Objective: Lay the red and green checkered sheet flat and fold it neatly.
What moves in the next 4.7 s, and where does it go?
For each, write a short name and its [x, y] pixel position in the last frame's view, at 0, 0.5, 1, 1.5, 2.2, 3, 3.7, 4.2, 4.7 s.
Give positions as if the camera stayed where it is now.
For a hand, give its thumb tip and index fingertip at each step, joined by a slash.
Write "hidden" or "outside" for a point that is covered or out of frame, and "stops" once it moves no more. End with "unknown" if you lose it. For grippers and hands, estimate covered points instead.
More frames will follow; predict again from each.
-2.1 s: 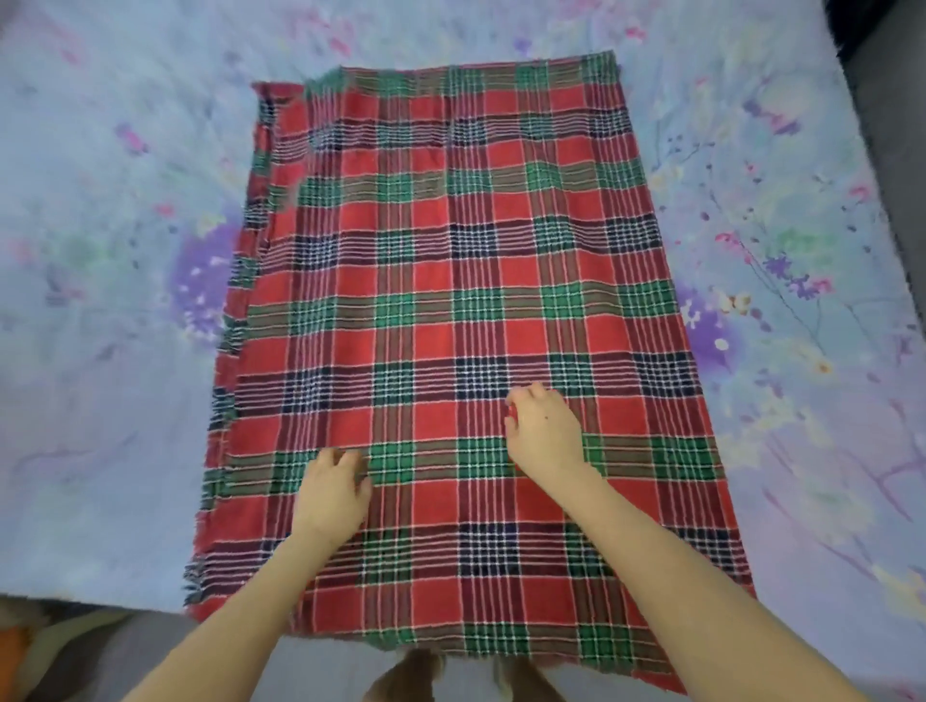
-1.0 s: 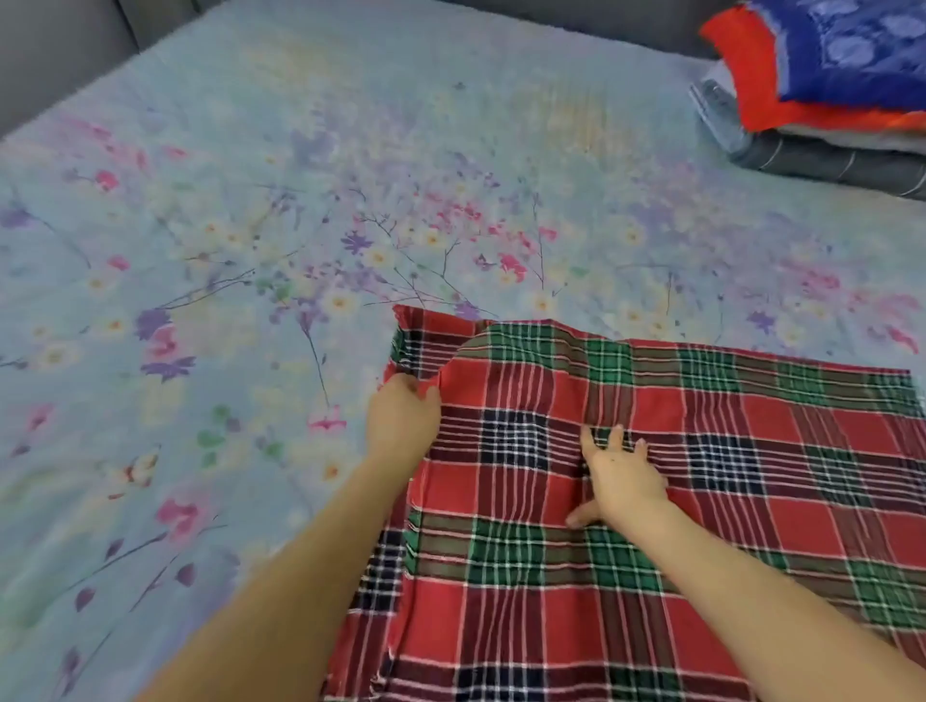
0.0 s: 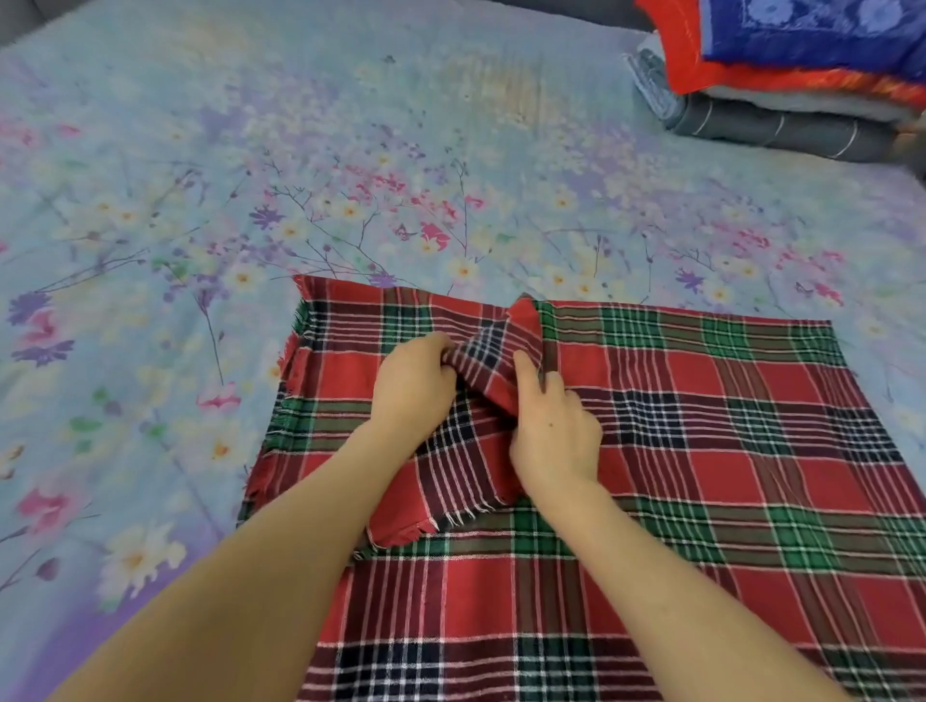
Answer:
red and green checkered sheet: [579, 521] [581, 512] [541, 486] [479, 461] [514, 490] outside outside outside outside
left hand: [442, 363]/[452, 353] [454, 288]/[429, 240] [326, 300]/[333, 275] [328, 313]/[328, 340] [302, 331]/[290, 346] outside outside unknown
right hand: [524, 408]/[526, 336] [505, 200]/[502, 207] [440, 247]/[440, 268] [389, 221]/[383, 217] [441, 352]/[459, 312] outside outside unknown

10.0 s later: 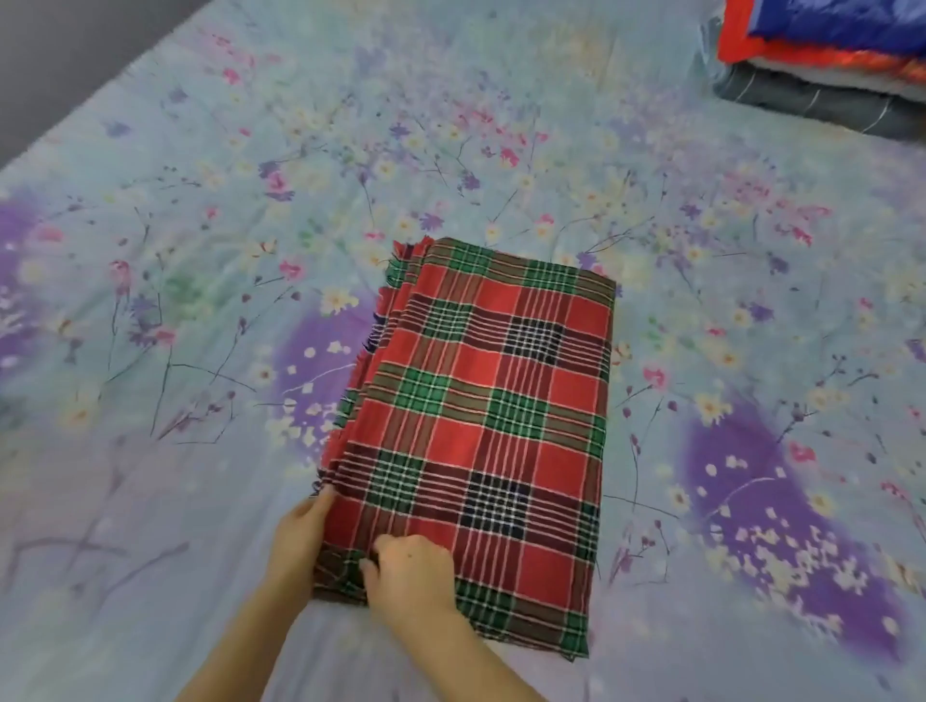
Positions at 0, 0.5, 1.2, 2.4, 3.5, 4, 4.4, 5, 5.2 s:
red and green checkered sheet: [477, 427] [468, 423] [479, 570] [488, 500] [489, 496] [488, 484] [485, 482] [493, 493] [494, 495]
left hand: [338, 489]/[350, 506] [329, 518]/[299, 541] outside [409, 417]/[394, 398] [345, 495]/[335, 518] [355, 601]/[347, 599] [331, 614]/[331, 641] [344, 611]/[331, 637] [350, 610]/[336, 629]
right hand: [363, 548]/[380, 563] [542, 586]/[582, 588] outside [599, 439]/[620, 419] [611, 575]/[637, 564] [636, 642]/[634, 673] [646, 648]/[645, 667] [657, 664]/[661, 695] [660, 681]/[646, 679]

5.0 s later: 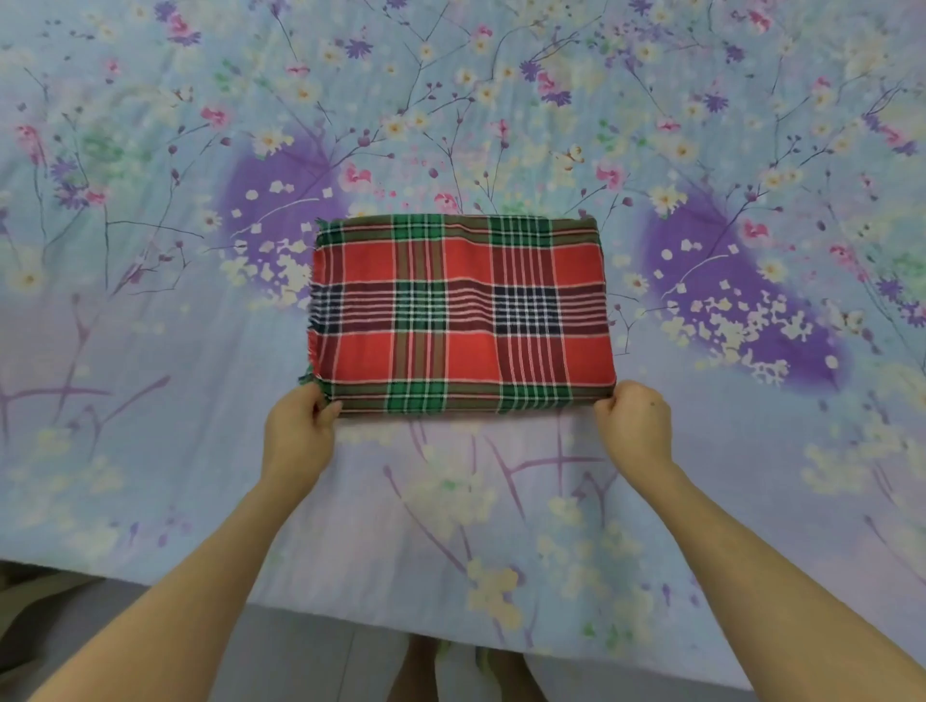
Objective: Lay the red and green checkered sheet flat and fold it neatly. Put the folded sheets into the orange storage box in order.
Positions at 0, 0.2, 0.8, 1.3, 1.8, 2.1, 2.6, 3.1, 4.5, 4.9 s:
red and green checkered sheet: [463, 314] [466, 321] [473, 299] [473, 299] [473, 299] [473, 299] [473, 299] [473, 299] [473, 299] [504, 333]
left hand: [326, 401]/[317, 419] [334, 406]/[324, 422] outside outside outside outside outside unknown
right hand: [618, 403]/[620, 417] [622, 418]/[611, 422] [181, 458]/[204, 469] outside outside outside outside unknown

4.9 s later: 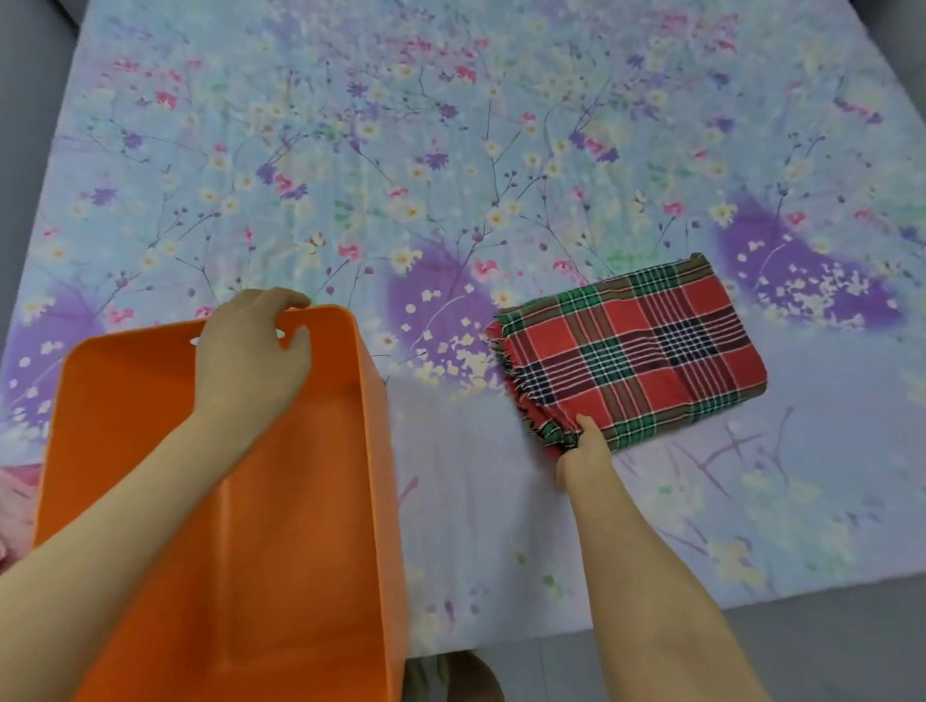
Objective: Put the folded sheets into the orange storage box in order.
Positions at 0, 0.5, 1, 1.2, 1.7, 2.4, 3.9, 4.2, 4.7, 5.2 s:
red and green checkered sheet: [629, 355] [676, 367] [352, 582] [113, 645] outside [210, 598] [309, 533] [316, 546] [201, 623] [201, 623]
left hand: [297, 318]/[301, 292] [346, 256]/[352, 218] [191, 449]/[244, 193] outside/[30, 355] outside [117, 691]/[97, 616] [223, 589]/[230, 548] [266, 457]/[246, 419] [35, 454]/[67, 436] outside
right hand: [570, 409]/[565, 416] [708, 327]/[737, 311] unknown

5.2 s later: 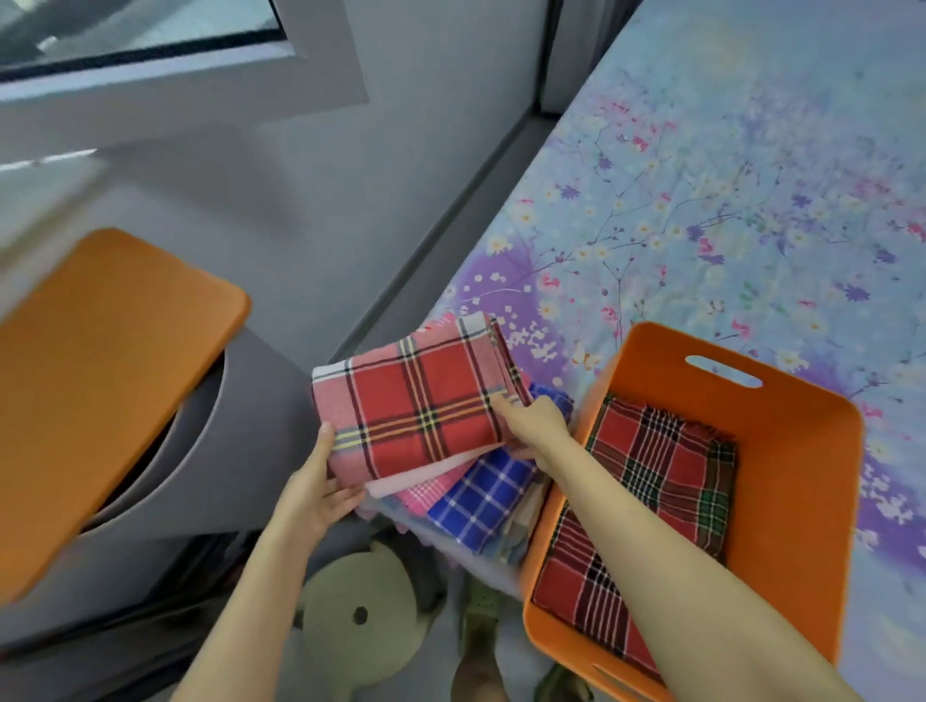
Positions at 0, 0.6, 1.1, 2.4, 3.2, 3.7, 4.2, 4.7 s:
red and pink plaid sheet: [415, 398] [439, 363] [710, 455] [704, 447] stops
pale pink sheet with red motif: [427, 470] [427, 470] [427, 470] [427, 470] [429, 408] [596, 396] [651, 568] [633, 575]
left hand: [339, 423]/[349, 455] [339, 350]/[346, 358] [632, 427]/[609, 434] [646, 411]/[650, 390] [371, 433]/[367, 461] [491, 366]/[456, 365] [585, 532]/[571, 506] [558, 574]/[613, 536]
right hand: [488, 390]/[521, 403] [533, 390]/[543, 396] [763, 513]/[780, 526] [721, 406]/[713, 400] [493, 388]/[522, 394] [696, 449]/[713, 428] [724, 610]/[717, 608] [693, 644]/[668, 563]

